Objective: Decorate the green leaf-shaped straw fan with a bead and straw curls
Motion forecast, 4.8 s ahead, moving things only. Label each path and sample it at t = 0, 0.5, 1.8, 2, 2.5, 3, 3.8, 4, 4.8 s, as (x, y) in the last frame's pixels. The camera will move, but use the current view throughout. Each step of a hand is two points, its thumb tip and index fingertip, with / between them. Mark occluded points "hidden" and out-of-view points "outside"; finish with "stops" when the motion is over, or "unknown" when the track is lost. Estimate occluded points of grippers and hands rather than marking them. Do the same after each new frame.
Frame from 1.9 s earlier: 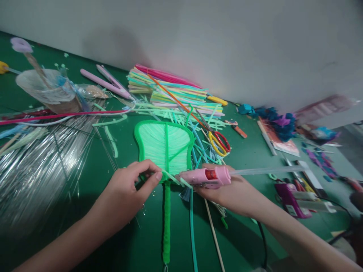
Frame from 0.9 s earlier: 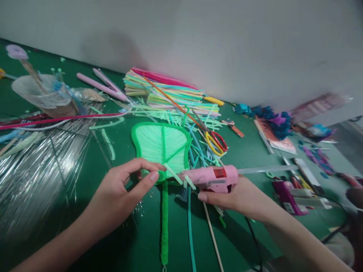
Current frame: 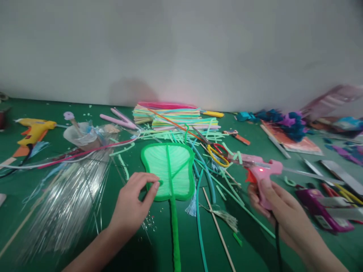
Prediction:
small basket with purple bow: (85, 139) (85, 139) (85, 139) (82, 135) (144, 160) (155, 176) (145, 171) (149, 174) (150, 176)
bunch of light blue tassels: (91, 135) (91, 135) hidden hidden hidden (154, 181) (172, 155) stops
small dark green straw curl: (161, 182) (172, 196) (178, 200) stops
left hand: (158, 183)/(159, 184) (168, 199)/(172, 198) (112, 151)/(89, 138) (102, 135)/(47, 114) (151, 168)/(122, 140) (153, 182)/(152, 160) (151, 178)/(135, 155) (155, 182)/(139, 158) (154, 186)/(139, 160)
right hand: (252, 182)/(254, 192) (258, 172)/(261, 187) (187, 232)/(190, 243) (185, 234)/(192, 243) (173, 174)/(168, 157) (164, 178)/(154, 180) (180, 193)/(165, 188) unknown

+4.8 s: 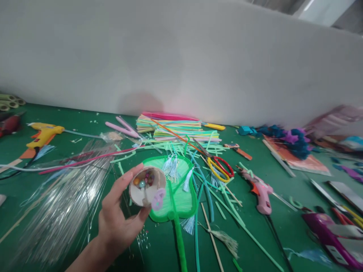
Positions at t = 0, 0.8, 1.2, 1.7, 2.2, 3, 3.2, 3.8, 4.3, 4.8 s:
small basket with purple bow: (147, 187) (155, 195) (155, 195) (157, 195) (159, 196) (163, 199) (164, 200) (163, 199) (158, 194) (159, 195)
left hand: (150, 198)/(137, 170) (152, 202)/(151, 176) (151, 202)/(151, 177) (151, 203)/(153, 178) (151, 201)/(157, 177) (149, 204)/(159, 185) (148, 204)/(161, 187) (148, 205)/(160, 187) (150, 200)/(155, 180) (149, 201)/(157, 182)
right hand: (148, 257)/(140, 254) (168, 202)/(158, 181) (166, 210)/(156, 192) (160, 214)/(156, 204) (162, 211)/(153, 196) (170, 211)/(162, 207) (171, 210)/(162, 206) (171, 218)/(167, 218) (171, 214)/(160, 225) (160, 210)/(155, 214)

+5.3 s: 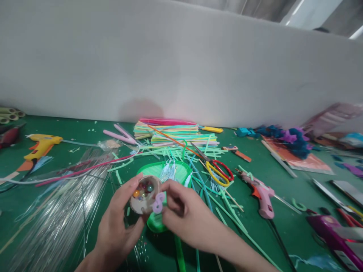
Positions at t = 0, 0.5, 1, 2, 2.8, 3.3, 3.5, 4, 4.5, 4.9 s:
small basket with purple bow: (146, 195) (155, 204) (158, 206) hidden (98, 164) (103, 164) stops
left hand: (143, 201)/(141, 177) (146, 211)/(153, 192) (146, 213)/(156, 193) unknown
right hand: (167, 208)/(162, 202) (161, 219)/(155, 209) (166, 231)/(170, 229) (176, 224)/(172, 219) (181, 224)/(174, 222) (183, 224)/(179, 221) (180, 224)/(175, 220) (180, 223)/(176, 220) (181, 225)/(179, 222) (180, 226)/(176, 223)

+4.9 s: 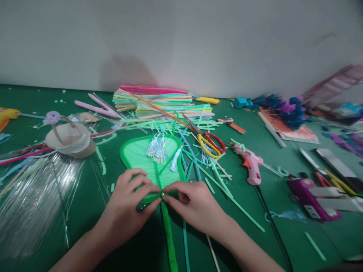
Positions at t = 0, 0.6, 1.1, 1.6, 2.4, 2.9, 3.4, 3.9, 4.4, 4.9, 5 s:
small gold bead: (162, 195) (163, 195) (163, 195) (169, 189) (162, 194) (164, 192) (163, 202) (160, 195) (166, 191) (163, 195) (163, 195)
left hand: (156, 195)/(160, 191) (158, 195)/(162, 192) (159, 196)/(164, 190) (159, 197)/(160, 190) (156, 194)/(159, 192) (154, 190)/(159, 190) (160, 200)/(160, 203) (157, 194)/(158, 197) (152, 186)/(156, 184) (160, 194)/(162, 192) (159, 194)/(162, 191)
right hand: (166, 198)/(163, 195) (166, 199)/(165, 196) (167, 198)/(164, 195) (173, 192)/(168, 188) (168, 197)/(163, 193) (168, 197)/(165, 194) (166, 206)/(163, 199) (170, 197)/(166, 191) (168, 193)/(165, 192) (165, 195)/(162, 194) (166, 195)/(162, 194)

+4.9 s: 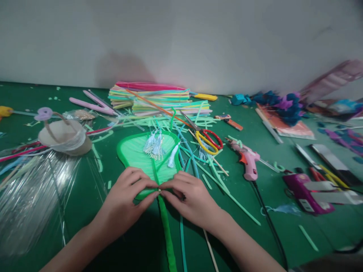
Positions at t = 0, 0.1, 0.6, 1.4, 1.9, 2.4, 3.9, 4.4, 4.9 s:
bunch of light blue tassels: (154, 144) (154, 144) (154, 144) (157, 143) (198, 132) (200, 130) stops
left hand: (156, 190)/(158, 188) (156, 191)/(158, 188) (137, 176)/(141, 170) (128, 163)/(127, 154) (140, 178)/(145, 172) (157, 191)/(161, 188) (110, 159)/(109, 153) (114, 161)/(114, 159) (135, 183)/(136, 177)
right hand: (162, 191)/(159, 191) (162, 191)/(159, 190) (184, 171)/(177, 167) (172, 149)/(167, 148) (204, 142)/(193, 131) (172, 178)/(175, 176) (190, 181)/(186, 176) (154, 244)/(171, 233) (156, 228)/(169, 232)

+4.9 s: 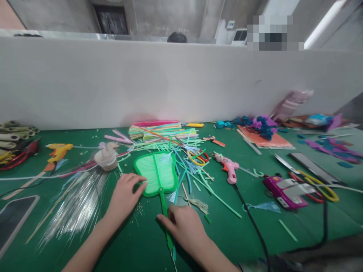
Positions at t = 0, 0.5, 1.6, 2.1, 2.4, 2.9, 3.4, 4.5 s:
left hand: (147, 182)/(147, 180) (128, 174)/(129, 170) (143, 180)/(144, 176) (115, 170)/(112, 165) (133, 166)/(132, 161) (138, 155)/(142, 153) (145, 157)/(147, 156) (136, 168)/(137, 165)
right hand: (161, 215)/(170, 221) (166, 193)/(164, 186) (166, 187)/(163, 183) unknown

